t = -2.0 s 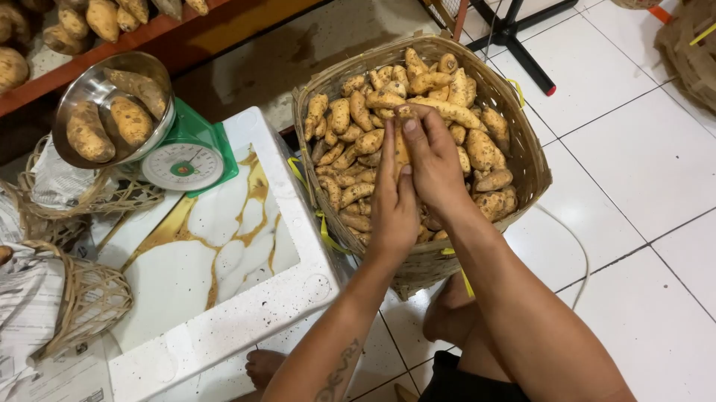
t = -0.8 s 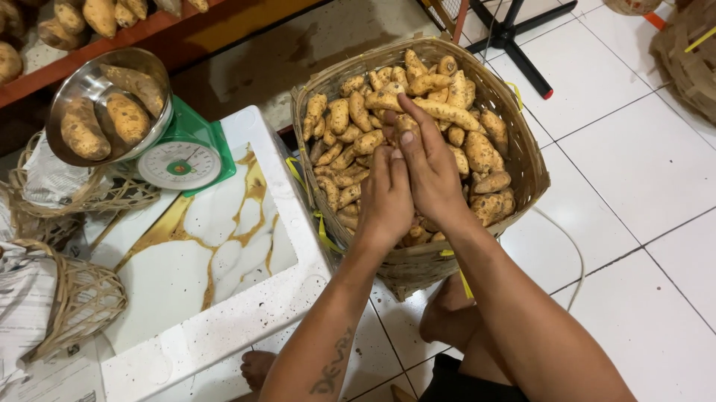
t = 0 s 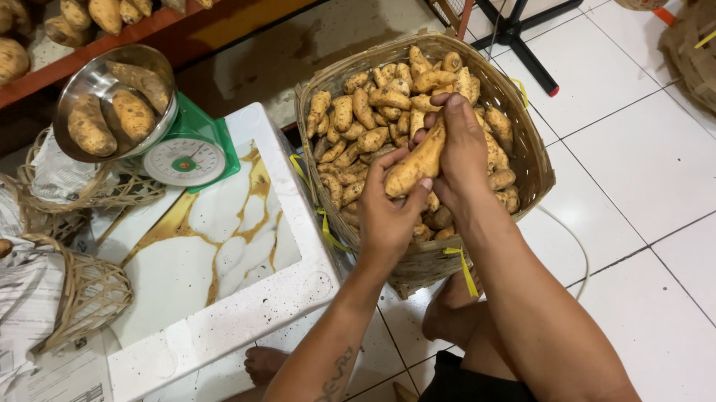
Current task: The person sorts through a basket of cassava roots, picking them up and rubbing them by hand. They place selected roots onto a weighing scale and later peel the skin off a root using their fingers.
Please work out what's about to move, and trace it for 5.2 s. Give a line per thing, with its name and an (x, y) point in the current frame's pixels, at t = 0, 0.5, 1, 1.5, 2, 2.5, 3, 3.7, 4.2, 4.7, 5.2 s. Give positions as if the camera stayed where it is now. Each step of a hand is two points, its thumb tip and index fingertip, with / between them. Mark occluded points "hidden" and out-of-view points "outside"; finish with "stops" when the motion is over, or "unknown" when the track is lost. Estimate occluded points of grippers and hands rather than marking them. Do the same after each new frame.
tapered yellow-brown cassava root: (416, 163) (377, 140) (368, 129) (351, 120) (345, 122) (398, 175) (370, 167) (371, 138) (353, 146) (380, 157) (409, 169)
left hand: (422, 176)/(402, 152) (390, 118)/(371, 110) (344, 113)/(366, 105) (358, 119)/(351, 117) (340, 121)/(342, 131) (368, 168)/(393, 201) (321, 134)/(335, 147) (354, 128)/(353, 141) (332, 133)/(341, 143) (367, 155)/(379, 158) (418, 178)/(406, 176)
right hand: (459, 98)/(436, 102) (413, 124)/(394, 141) (383, 158)/(373, 154) (383, 174)/(377, 120) (365, 170)/(350, 126) (406, 126)/(392, 109) (366, 184)/(367, 146) (382, 152)/(377, 119) (368, 186)/(362, 141) (381, 148)/(367, 117) (422, 113)/(396, 144)

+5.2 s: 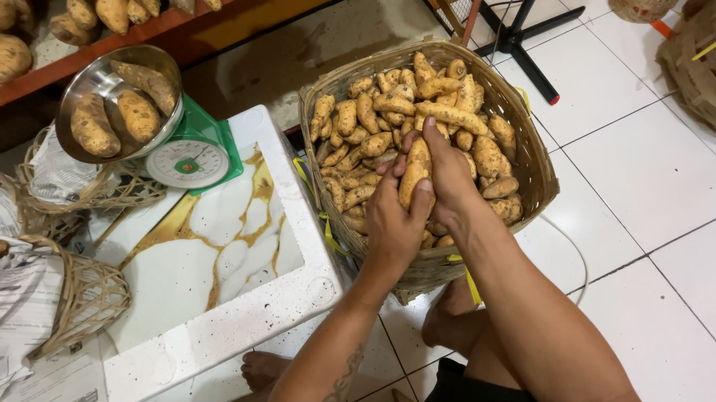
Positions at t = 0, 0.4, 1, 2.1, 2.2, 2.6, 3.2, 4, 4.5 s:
tapered yellow-brown cassava root: (416, 173) (413, 164) (370, 127) (369, 149) (374, 139) (407, 188) (434, 179) (383, 149) (400, 137)
left hand: (426, 182)/(412, 180) (416, 177)/(408, 159) (351, 131)/(355, 112) (365, 123)/(354, 119) (369, 124)/(363, 117) (386, 162)/(394, 157) (454, 212)/(439, 165) (343, 107)/(401, 126) (419, 142)/(391, 119)
right hand: (431, 117)/(403, 147) (431, 125)/(409, 140) (368, 188)/(362, 138) (377, 188)/(377, 141) (386, 182)/(382, 137) (397, 147)/(387, 117) (452, 122)/(438, 127) (393, 172)/(376, 179) (431, 147)/(410, 183)

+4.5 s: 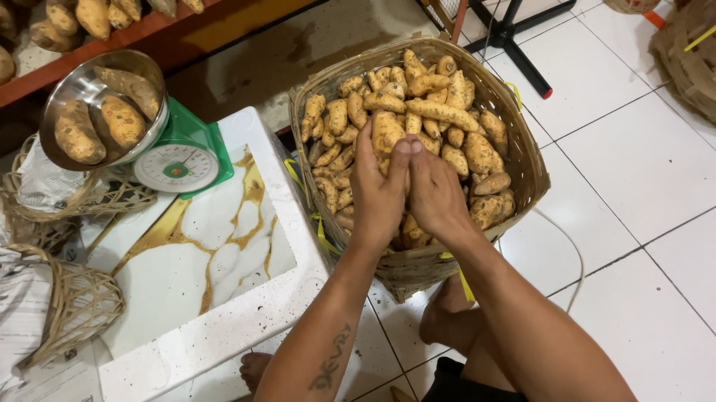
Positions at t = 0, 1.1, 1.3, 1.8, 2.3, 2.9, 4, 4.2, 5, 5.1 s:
tapered yellow-brown cassava root: (388, 136) (385, 137) (377, 134) (404, 184) (387, 147) (396, 152) (382, 163) (400, 196) (381, 153) (382, 151)
left hand: (406, 141)/(379, 118) (358, 132)/(373, 132) (367, 140)/(366, 133) (396, 165)/(402, 169) (395, 156)/(397, 154) (401, 171)/(385, 134) (370, 155)/(381, 149) (383, 161)/(394, 161) (353, 138)/(370, 137) (361, 138)/(368, 140)
right hand: (420, 145)/(400, 181) (392, 153)/(389, 114) (398, 149)/(380, 116) (404, 133)/(386, 113) (402, 136)/(392, 112) (414, 129)/(406, 105) (382, 150)/(388, 96) (402, 128)/(401, 83) (372, 156)/(377, 109) (375, 155)/(378, 111)

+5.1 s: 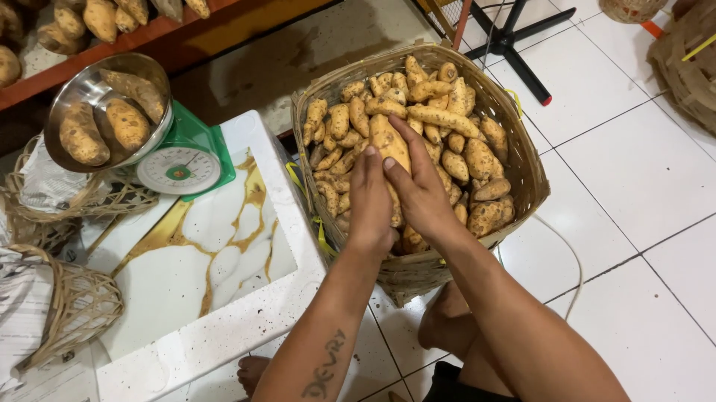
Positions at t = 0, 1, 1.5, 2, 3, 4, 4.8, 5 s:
tapered yellow-brown cassava root: (390, 156) (404, 172) (369, 161) (394, 155) (410, 183) (377, 164) (376, 154) (381, 151)
left hand: (370, 143)/(376, 145) (423, 179)/(412, 142) (335, 134)/(369, 140) (390, 166)/(385, 141) (383, 169)/(396, 167) (353, 150)/(360, 150) (365, 152)/(374, 128) (355, 153)/(372, 124)
right hand: (384, 160)/(388, 117) (412, 136)/(396, 139) (372, 183)/(374, 137) (402, 150)/(392, 123) (422, 137)/(419, 128) (373, 175)/(376, 133) (371, 169)/(385, 127) (379, 168)/(387, 132)

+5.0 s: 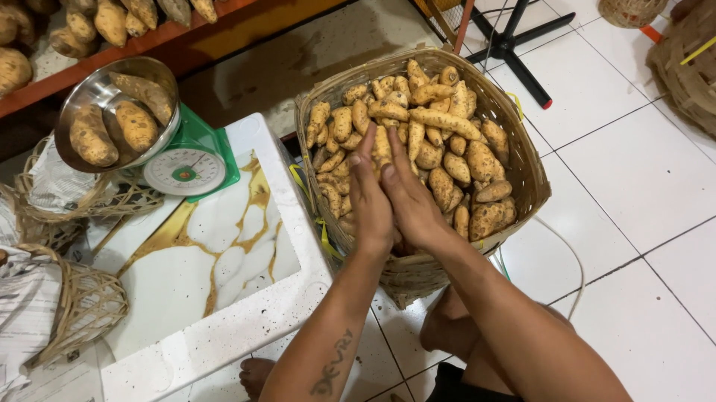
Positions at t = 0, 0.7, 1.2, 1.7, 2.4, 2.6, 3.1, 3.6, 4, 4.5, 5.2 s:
tapered yellow-brown cassava root: (381, 151) (410, 143) (401, 186) (394, 158) (417, 166) (393, 166) (385, 165) (414, 206) (368, 160) (412, 186) (417, 146)
left hand: (356, 152)/(373, 124) (449, 196)/(422, 149) (382, 137)/(366, 113) (413, 167)/(398, 143) (385, 180)/(384, 180) (362, 165)/(390, 163) (369, 165)/(392, 166) (402, 172)/(410, 174) (354, 148)/(367, 159) (389, 168)/(399, 171) (425, 192)/(398, 156)
right hand: (380, 167)/(388, 131) (418, 140)/(413, 116) (399, 163)/(389, 138) (401, 151)/(391, 133) (404, 151)/(423, 125) (398, 160)/(398, 148) (377, 171)/(395, 119) (424, 128)/(383, 165) (377, 184)/(376, 146) (408, 150)/(389, 133) (401, 155)/(415, 132)

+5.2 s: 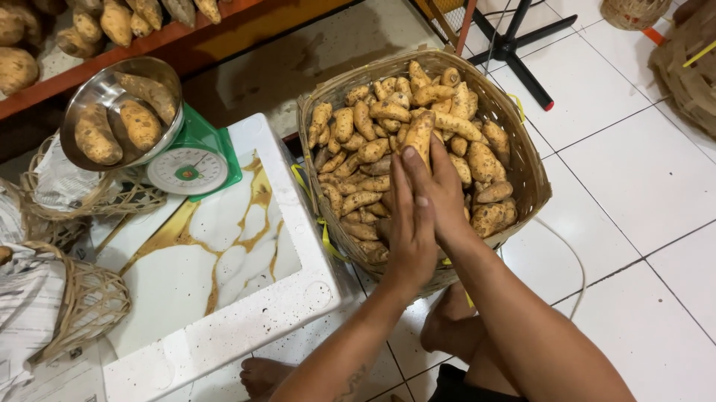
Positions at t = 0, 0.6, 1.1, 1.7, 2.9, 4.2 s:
tapered yellow-brown cassava root: (418, 143) (417, 134) (410, 153) (404, 150) (387, 135) (373, 174)
left hand: (426, 188)/(399, 153) (416, 146)/(401, 117) (440, 147)/(414, 132) (385, 115)/(399, 123) (379, 144)/(398, 144) (337, 146)/(344, 151)
right hand: (402, 151)/(417, 129) (418, 149)/(398, 147) (426, 146)/(413, 143) (405, 157)/(401, 131) (388, 167)/(393, 124) (380, 189)/(377, 163)

